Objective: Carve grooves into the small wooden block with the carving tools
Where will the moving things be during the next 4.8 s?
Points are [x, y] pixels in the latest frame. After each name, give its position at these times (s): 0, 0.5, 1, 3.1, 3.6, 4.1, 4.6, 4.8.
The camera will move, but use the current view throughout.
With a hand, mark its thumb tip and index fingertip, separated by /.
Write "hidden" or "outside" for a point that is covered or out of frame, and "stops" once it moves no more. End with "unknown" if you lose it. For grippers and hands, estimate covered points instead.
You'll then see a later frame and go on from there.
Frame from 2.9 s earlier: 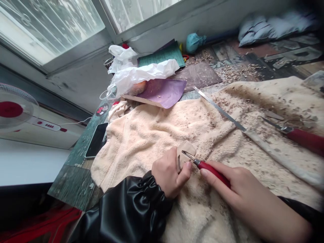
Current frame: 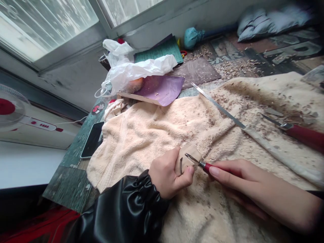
red-handled carving gouge: [213, 169] [218, 168] [223, 167] [217, 174] [209, 171] [215, 169] [210, 170] [206, 169]
left hand: [193, 168]/[185, 154] [197, 172]/[188, 157] [192, 167]/[183, 145] [188, 172]/[185, 148] [187, 172]/[181, 151] [184, 167]/[184, 150] [184, 168]/[185, 154] [183, 167]/[182, 154]

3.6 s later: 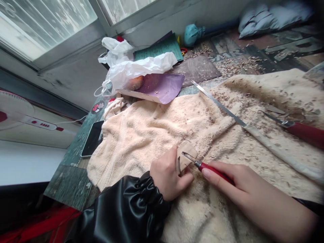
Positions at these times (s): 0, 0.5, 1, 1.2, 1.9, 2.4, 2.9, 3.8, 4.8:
left hand: [187, 171]/[181, 150] [184, 165]/[184, 149] [184, 166]/[185, 152] [183, 165]/[183, 152] [186, 170]/[182, 163] [185, 168]/[180, 160] [184, 169]/[181, 161] [182, 167]/[179, 158] [184, 170]/[182, 162]
right hand: [200, 175]/[201, 185] [208, 176]/[210, 185] [200, 172]/[203, 187] [200, 169]/[200, 178] [207, 179]/[207, 186] [203, 170]/[203, 179] [205, 176]/[206, 186] [207, 171]/[209, 183] [217, 184]/[207, 176]

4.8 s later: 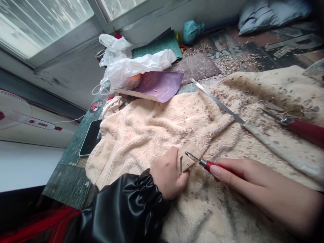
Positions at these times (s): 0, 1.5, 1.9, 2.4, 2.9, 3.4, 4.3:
small wooden block: [188, 156] [186, 157] [182, 152] [181, 152] [181, 150] [173, 138] [170, 145]
red-handled carving gouge: [214, 167] [214, 166] [213, 164] [211, 164] [214, 160] [216, 156] [207, 163]
left hand: [183, 169]/[181, 160] [182, 168]/[181, 157] [180, 163]/[176, 150] [178, 164]/[178, 149] [179, 162]/[176, 141] [163, 143]/[167, 129] [175, 157]/[183, 141]
right hand: [215, 182]/[205, 174] [209, 173]/[209, 180] [207, 170]/[211, 183] [205, 169]/[212, 184] [205, 166]/[211, 178] [208, 162]/[211, 164] [203, 166]/[200, 171]

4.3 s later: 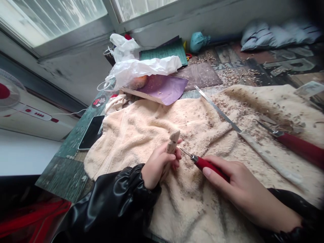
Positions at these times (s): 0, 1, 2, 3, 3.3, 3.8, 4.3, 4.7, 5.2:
small wooden block: [172, 145] [179, 140] [185, 143] stops
red-handled carving gouge: [206, 165] [246, 124] [209, 152] [205, 161] [203, 156] [200, 150] [207, 157] [205, 153] [214, 158]
left hand: [176, 156]/[183, 143] [172, 147]/[177, 138] [185, 147]/[181, 145] [185, 149]/[181, 148] [185, 148]/[180, 147] [184, 146]/[179, 145] [185, 148]/[178, 146] stops
right hand: [201, 167]/[198, 172] [240, 132]/[246, 120] [241, 135]/[231, 152] [225, 142]/[207, 150] [219, 138]/[201, 134] [212, 137]/[202, 122] [227, 142]/[209, 129] [210, 141]/[199, 126] [218, 149]/[203, 133]

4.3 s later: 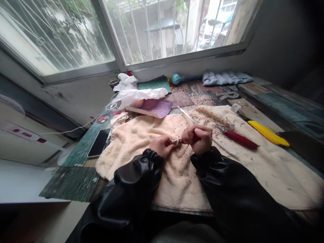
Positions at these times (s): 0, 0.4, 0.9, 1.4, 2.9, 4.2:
right hand: [192, 131]/[185, 126] [186, 133]/[180, 127] [189, 135]/[182, 129] [192, 137]/[184, 134] [198, 134]/[189, 129] [194, 139]/[186, 135]

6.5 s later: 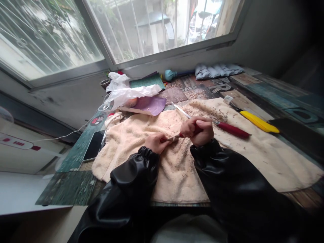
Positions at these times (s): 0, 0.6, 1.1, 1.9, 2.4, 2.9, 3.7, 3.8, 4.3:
red-handled carving gouge: [188, 133] [182, 136] [182, 136] [183, 137] [185, 136] stops
left hand: [171, 142]/[167, 142] [167, 138]/[167, 133] unknown
right hand: [196, 122]/[188, 128] [187, 130]/[179, 132] [183, 127]/[175, 126] [181, 129]/[176, 122] [186, 127]/[179, 124] [182, 129]/[176, 123] stops

